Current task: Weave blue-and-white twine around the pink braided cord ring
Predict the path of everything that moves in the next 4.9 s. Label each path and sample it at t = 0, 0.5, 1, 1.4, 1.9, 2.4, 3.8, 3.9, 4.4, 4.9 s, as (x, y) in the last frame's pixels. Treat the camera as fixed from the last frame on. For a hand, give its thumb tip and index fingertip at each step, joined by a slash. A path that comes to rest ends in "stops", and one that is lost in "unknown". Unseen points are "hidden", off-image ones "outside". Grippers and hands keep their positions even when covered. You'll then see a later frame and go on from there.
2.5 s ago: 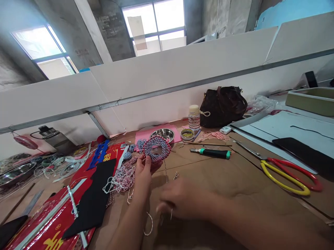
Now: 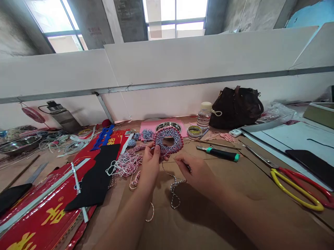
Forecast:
pink braided cord ring with blue-white weaving: (169, 141) (177, 146) (177, 144) (170, 141) (181, 148) (174, 143) (173, 142) stops
blue-and-white twine strand: (173, 189) (174, 189) (174, 188) (174, 187) (174, 186) (176, 175) (175, 169) (179, 166) (178, 162) (183, 166)
left hand: (162, 143)/(157, 144) (168, 147)/(164, 146) (169, 148)/(165, 147) (163, 145)/(160, 147) (173, 149)/(170, 149) (166, 146)/(163, 147) (164, 145)/(162, 146) (163, 144)/(161, 146) stops
right hand: (179, 161)/(174, 163) (173, 171)/(170, 170) (176, 164)/(173, 161) (177, 156)/(177, 162) (179, 154)/(174, 152) (191, 144)/(192, 143) (178, 153)/(183, 156) (187, 144)/(190, 149) (179, 153)/(182, 155) (186, 145)/(190, 148)

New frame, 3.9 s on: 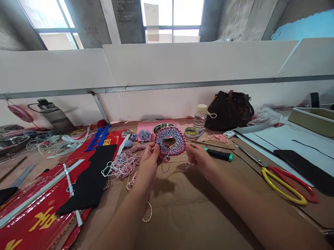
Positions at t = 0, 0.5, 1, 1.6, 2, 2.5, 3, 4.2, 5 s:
pink braided cord ring with blue-white weaving: (170, 142) (171, 141) (169, 141) (173, 144) (172, 144) (172, 144) (172, 145) (177, 149) (172, 147)
blue-and-white twine strand: (176, 166) (176, 162) (181, 166) (190, 162) (188, 162) (188, 160) (187, 160) (187, 165) (186, 165)
left hand: (162, 144)/(160, 146) (160, 144)/(159, 145) (159, 143)/(158, 145) (163, 147)/(162, 147) (163, 146)/(160, 146) (165, 146)/(162, 147) (165, 146)/(162, 148) (169, 149)/(165, 150) (163, 147)/(160, 147)
right hand: (185, 144)/(187, 149) (177, 153)/(180, 155) (183, 145)/(187, 149) (190, 139)/(194, 144) (186, 144)/(188, 146) (196, 135)/(192, 139) (191, 144)/(188, 143) (192, 147)/(186, 136) (181, 151)/(177, 152)

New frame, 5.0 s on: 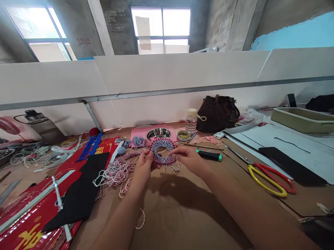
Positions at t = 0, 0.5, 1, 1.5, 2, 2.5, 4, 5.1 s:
pink braided cord ring with blue-white weaving: (163, 151) (156, 147) (152, 145) (157, 145) (163, 147) (163, 147) (161, 147) (159, 145)
blue-and-white twine strand: (176, 167) (169, 160) (155, 189) (180, 168) (178, 168) (178, 168) (155, 185) (163, 189)
left hand: (154, 151)/(152, 152) (149, 149)/(146, 150) (147, 148)/(143, 149) (151, 150)/(147, 147) (158, 154)/(155, 150) (158, 152)/(154, 150) (155, 150)/(153, 154) (152, 148)/(148, 152)
right hand: (171, 155)/(167, 155) (185, 142)/(177, 140) (155, 217)/(151, 227) (174, 149)/(173, 148) (173, 151)/(175, 152) (174, 150)/(177, 150) (158, 200)/(157, 200) (168, 167)/(165, 167)

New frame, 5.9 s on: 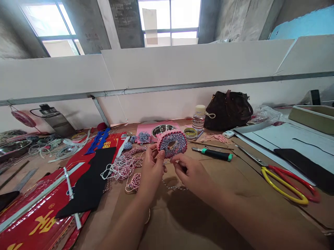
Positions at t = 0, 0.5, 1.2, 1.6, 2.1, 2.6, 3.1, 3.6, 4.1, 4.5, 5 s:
pink braided cord ring with blue-white weaving: (172, 143) (171, 144) (170, 143) (174, 145) (166, 140) (178, 147) (167, 142) (165, 140) (164, 140) (165, 140) (170, 143)
blue-and-white twine strand: (174, 186) (168, 183) (166, 178) (168, 180) (163, 170) (172, 175) (180, 155) (164, 159) (179, 147) (198, 140) (174, 167)
left hand: (164, 148)/(160, 148) (163, 147)/(160, 148) (162, 146)/(158, 147) (166, 148)/(162, 149) (159, 145)/(156, 150) (169, 151)/(169, 151) (161, 146)/(158, 150) (158, 145)/(156, 149) (158, 144)/(156, 149) (157, 145)/(156, 148) (160, 146)/(159, 151)
right hand: (176, 165)/(170, 165) (168, 179)/(165, 174) (166, 181)/(164, 171) (171, 167)/(168, 166) (173, 157)/(171, 164) (176, 152)/(170, 154) (190, 141)/(193, 141) (175, 156)/(169, 158) (184, 144)/(187, 147) (203, 130)/(204, 134) (170, 163)/(171, 162)

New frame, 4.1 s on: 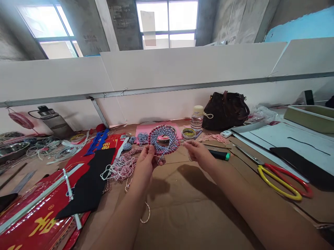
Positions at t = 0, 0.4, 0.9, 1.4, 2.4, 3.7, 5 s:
pink braided cord ring with blue-white weaving: (163, 140) (164, 140) (168, 143) (169, 142) (169, 144) (172, 147) (160, 140)
blue-and-white twine strand: (177, 147) (197, 140) (173, 166) (188, 159) (183, 162) (178, 166) (162, 182)
left hand: (157, 144)/(155, 149) (157, 144)/(155, 148) (159, 146)/(158, 151) (159, 146)/(158, 149) (160, 147)/(160, 150) (164, 149)/(162, 151) (156, 144)/(153, 147)
right hand: (182, 144)/(185, 147) (201, 130)/(202, 134) (169, 162)/(170, 162) (190, 137)/(196, 143) (189, 141)/(188, 141) (181, 147)/(176, 148) (161, 223)/(157, 231)

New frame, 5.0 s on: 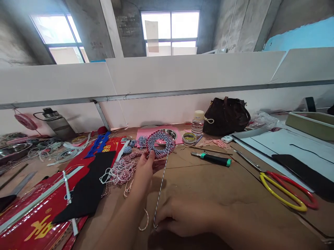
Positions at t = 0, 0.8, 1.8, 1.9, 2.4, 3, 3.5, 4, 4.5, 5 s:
pink braided cord ring with blue-white weaving: (160, 144) (162, 142) (172, 147) (173, 148) (172, 147) (172, 146) (174, 147) (174, 149) (167, 144) (164, 144)
blue-and-white twine strand: (161, 187) (167, 169) (171, 185) (171, 184) (167, 182) (167, 177) (167, 176) (168, 174) (163, 167) (172, 159)
left hand: (157, 148)/(154, 152) (156, 148)/(153, 151) (166, 155)/(162, 151) (166, 156)/(163, 151) (164, 154)/(161, 152) (165, 153)/(162, 155) (167, 153)/(167, 154) (166, 153)/(166, 154) (160, 150)/(158, 154) (155, 149)/(155, 155)
right hand: (160, 231)/(155, 240) (176, 163)/(169, 157) (175, 168)/(171, 171) (173, 171)/(170, 174) (173, 175)/(166, 175) (175, 170)/(171, 164) (174, 160)/(170, 163) (184, 149)/(181, 149) (173, 161)/(174, 160) (180, 152)/(185, 155)

